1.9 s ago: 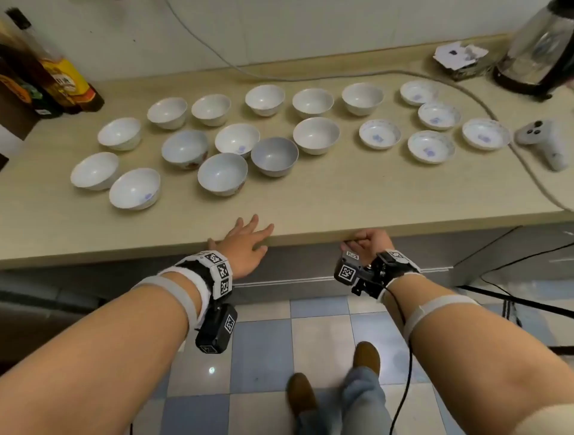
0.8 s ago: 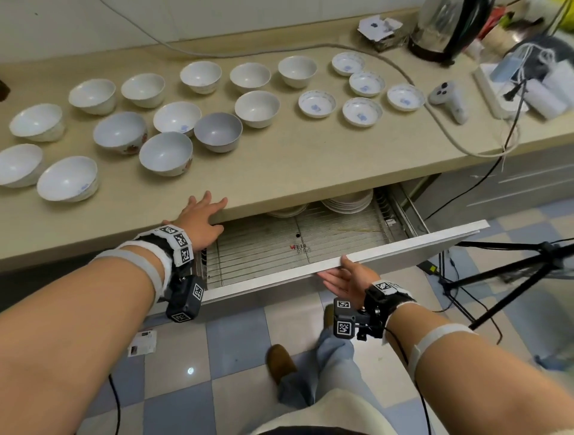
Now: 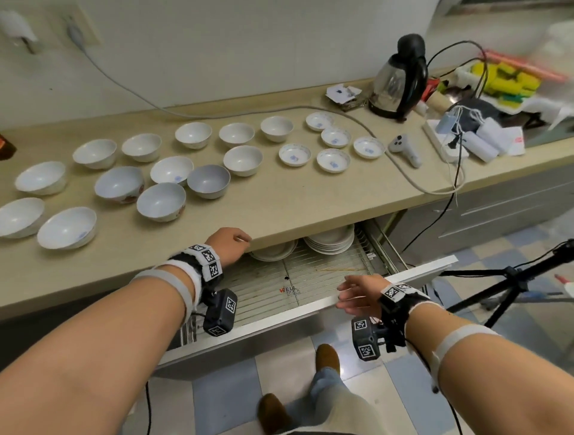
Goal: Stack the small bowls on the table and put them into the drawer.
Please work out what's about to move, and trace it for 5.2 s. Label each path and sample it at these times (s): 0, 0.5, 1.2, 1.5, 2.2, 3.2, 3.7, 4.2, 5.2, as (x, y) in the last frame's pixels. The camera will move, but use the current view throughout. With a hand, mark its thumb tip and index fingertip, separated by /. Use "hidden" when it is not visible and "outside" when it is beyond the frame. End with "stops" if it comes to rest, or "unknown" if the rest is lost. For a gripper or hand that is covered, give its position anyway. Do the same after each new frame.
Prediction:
white-fronted drawer with wire rack: (300, 300) (300, 300) (300, 300) (300, 300) (300, 300) (300, 300) (300, 300) (300, 300) (290, 294)
small blue-patterned dish: (333, 161) (333, 161) (335, 159) (332, 151) (297, 150) (320, 107) (321, 113) (329, 120) (354, 230)
small blue-patterned dish: (369, 147) (369, 147) (373, 143) (367, 135) (340, 131) (336, 104) hidden hidden hidden
left hand: (247, 243)/(252, 242) (307, 196)/(311, 196) (329, 166)/(320, 170) (319, 162)/(316, 158) (288, 162)/(282, 157) (311, 115)/(309, 109) (315, 118)/(309, 118) (322, 127)/(316, 118) (316, 284)/(317, 291)
right hand: (346, 277)/(340, 291) (379, 205)/(376, 206) (374, 151)/(376, 163) (376, 143)/(376, 144) (350, 132)/(352, 136) (337, 113)/(339, 111) (337, 110)/(331, 117) (342, 121)/(342, 120) (367, 228)/(355, 229)

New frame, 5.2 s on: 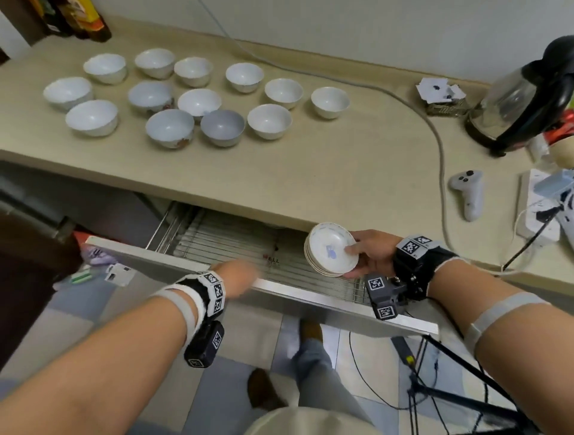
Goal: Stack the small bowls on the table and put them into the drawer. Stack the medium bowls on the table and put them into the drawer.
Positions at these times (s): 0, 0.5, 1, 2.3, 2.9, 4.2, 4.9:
white-fronted drawer with wire rack: (265, 274) (262, 288) (252, 301) (278, 291) stops
small blue-patterned dish: (333, 248) (344, 279) (331, 290) (340, 293) stops
plain white bowl: (269, 120) (269, 120) (269, 120) (269, 120) (269, 120) (332, 87) (330, 89)
plain white bowl: (330, 101) (330, 101) (330, 101) (330, 101) (330, 101) (330, 101) (324, 115)
grey bowl: (222, 126) (222, 126) (222, 126) (222, 126) (224, 125) (286, 88) (285, 89)
plain white bowl: (283, 92) (283, 92) (283, 92) (283, 92) (283, 92) (283, 92) (284, 104)
left hand: (258, 278)/(259, 285) (255, 291)/(249, 302) (251, 290)/(247, 298) (227, 213)/(229, 220) (218, 127)/(215, 140) (273, 86)/(269, 87) (267, 88)/(277, 78)
right hand: (346, 254)/(335, 247) (358, 284)/(356, 280) (342, 296)/(341, 296) (293, 224)/(288, 224) (275, 126)/(285, 131) (333, 102)/(346, 98) (334, 106)/(336, 104)

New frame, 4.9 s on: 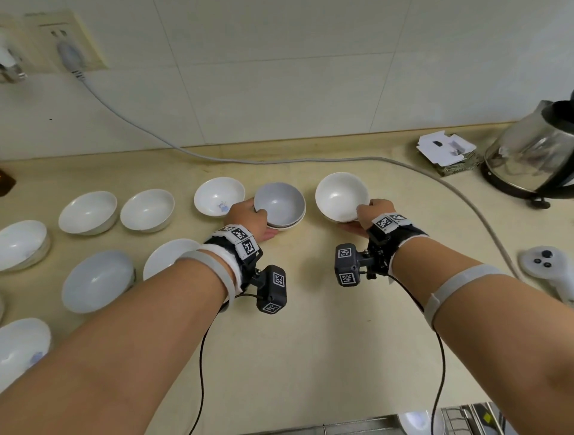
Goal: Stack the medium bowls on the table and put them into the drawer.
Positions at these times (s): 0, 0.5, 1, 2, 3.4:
white-fronted drawer with wire rack: (386, 426) (386, 426) (386, 426) (386, 426) outside
plain white bowl: (342, 196) (303, 208) (299, 218) (316, 314) (365, 432)
plain white bowl: (337, 220) (300, 235) hidden hidden hidden
grey bowl: (279, 204) (293, 243) hidden hidden hidden
plain white bowl: (287, 226) (293, 254) hidden hidden hidden
left hand: (263, 217)/(270, 199) (274, 224)/(279, 220) (286, 234)/(282, 222) (317, 357)/(293, 324) outside
right hand: (357, 217)/(353, 209) (329, 216)/(323, 211) (321, 224)/(322, 219) (349, 333)/(329, 313) (384, 432)/(379, 419)

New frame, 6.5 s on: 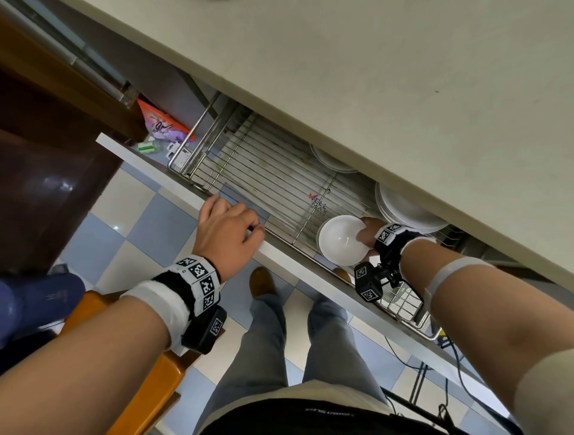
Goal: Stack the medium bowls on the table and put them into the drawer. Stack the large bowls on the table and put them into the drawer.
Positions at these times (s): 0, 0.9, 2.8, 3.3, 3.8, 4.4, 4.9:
white-fronted drawer with wire rack: (291, 224) (291, 203) stops
left hand: (260, 221)/(255, 235) (243, 215)/(239, 223) outside unknown
right hand: (358, 238)/(359, 225) (316, 212)/(323, 207) outside unknown

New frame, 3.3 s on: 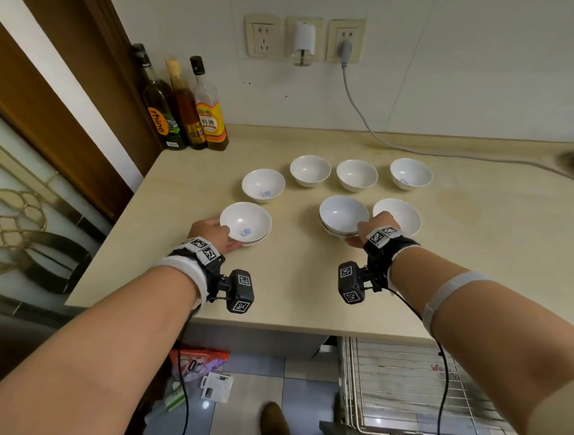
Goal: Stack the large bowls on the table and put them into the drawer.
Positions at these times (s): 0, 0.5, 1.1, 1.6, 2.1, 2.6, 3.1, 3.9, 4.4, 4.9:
white-fronted drawer with wire rack: (417, 387) (417, 387) (417, 387) (417, 387) (417, 387) (417, 387) (417, 387) (417, 387) (443, 408) (442, 414)
white bowl with blue motif: (253, 219) (263, 224) (290, 224) (309, 176) (349, 200) (346, 204) (359, 223) (407, 319) (429, 394) (388, 376)
white bowl with blue motif: (399, 216) (399, 216) (395, 218) (357, 194) (346, 225) hidden hidden hidden hidden hidden

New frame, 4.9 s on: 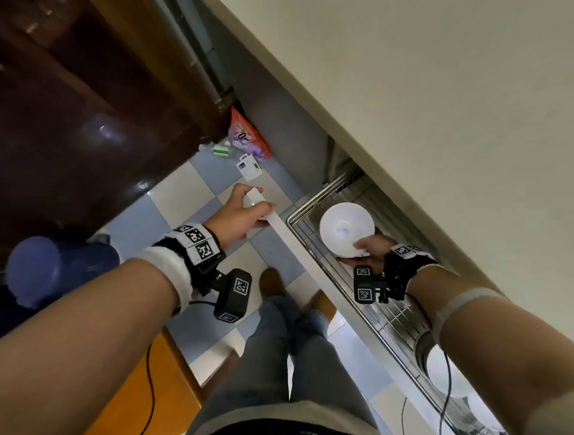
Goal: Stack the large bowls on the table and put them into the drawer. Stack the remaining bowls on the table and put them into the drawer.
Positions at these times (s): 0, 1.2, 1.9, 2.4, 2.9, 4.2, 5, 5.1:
white-fronted drawer with wire rack: (368, 309) (374, 302) (372, 278) stops
white bowl with blue motif: (347, 230) (332, 225) stops
left hand: (272, 204)/(264, 192) (277, 207)/(262, 193) outside outside outside outside outside outside
right hand: (356, 252)/(356, 232) (356, 228)/(354, 221) (563, 83)/(547, 78) outside outside outside outside outside

